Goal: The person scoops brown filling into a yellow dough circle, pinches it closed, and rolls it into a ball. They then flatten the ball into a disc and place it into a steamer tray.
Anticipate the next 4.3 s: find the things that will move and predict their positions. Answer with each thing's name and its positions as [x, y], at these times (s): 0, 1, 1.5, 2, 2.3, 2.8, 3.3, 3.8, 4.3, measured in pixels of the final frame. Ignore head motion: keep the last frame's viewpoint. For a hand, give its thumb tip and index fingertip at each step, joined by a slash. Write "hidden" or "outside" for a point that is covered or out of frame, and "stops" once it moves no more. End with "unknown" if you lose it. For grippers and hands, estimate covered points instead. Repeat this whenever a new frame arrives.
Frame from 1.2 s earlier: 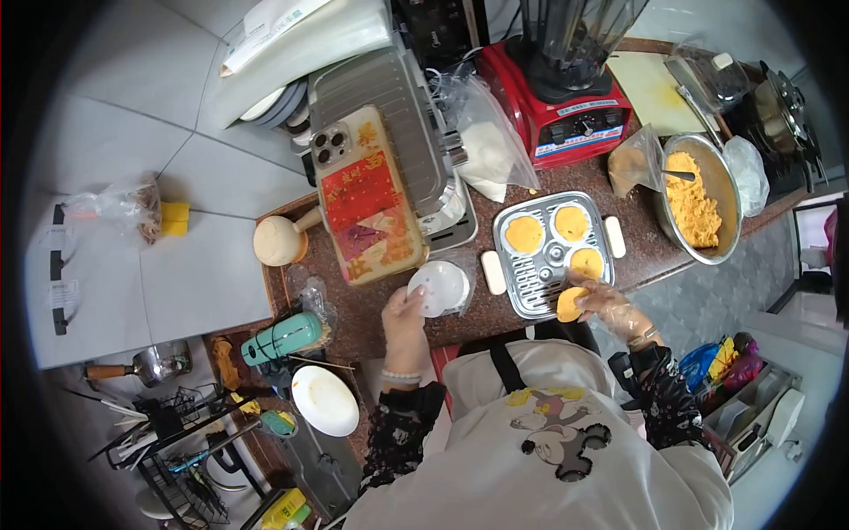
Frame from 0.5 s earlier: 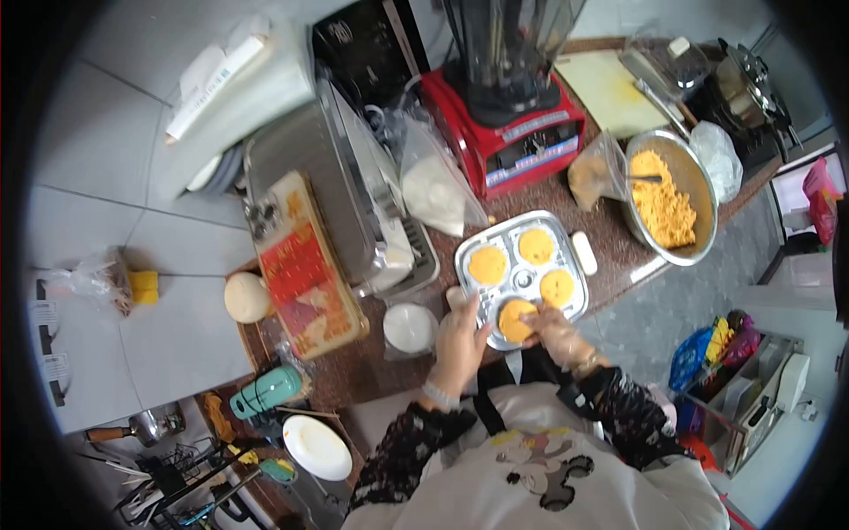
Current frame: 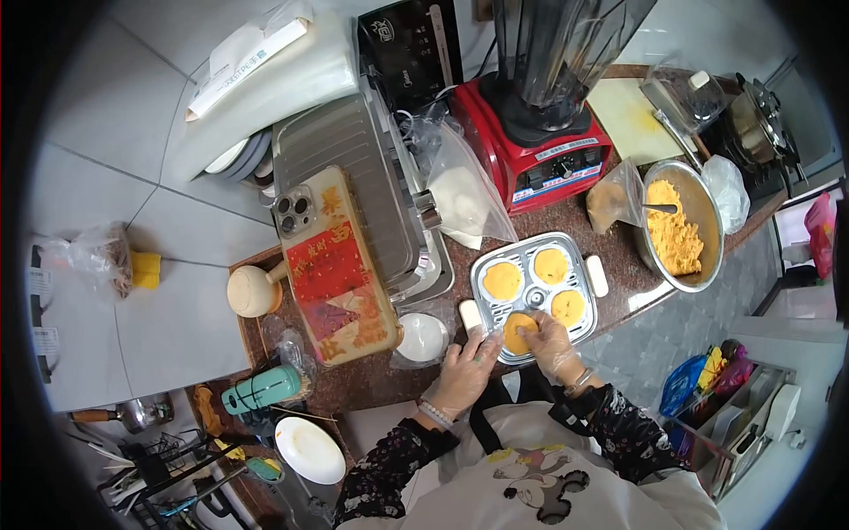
yellow dough disc: [520, 333] [522, 330] [520, 332] [525, 331] [524, 332] [525, 332] [520, 333] [517, 332] [535, 342]
square metal steamer tray with cream handles: [533, 297] [533, 297] [533, 297] [533, 297] [533, 297] [533, 297] [533, 297] [534, 297] [567, 313]
left hand: [486, 363]/[499, 341] [508, 361]/[507, 310] [513, 353]/[515, 311] [521, 350]/[528, 317] [520, 351]/[529, 319] [520, 352]/[530, 319] [492, 370]/[498, 346] [468, 326]/[467, 315] [494, 323]/[502, 307]
right hand: [520, 329]/[521, 316] [539, 353]/[543, 311] [533, 352]/[534, 314] [544, 342]/[544, 335] [541, 345]/[541, 337] [544, 361]/[532, 340] [549, 356]/[533, 342] [596, 288]/[594, 284] [638, 315]/[627, 318]

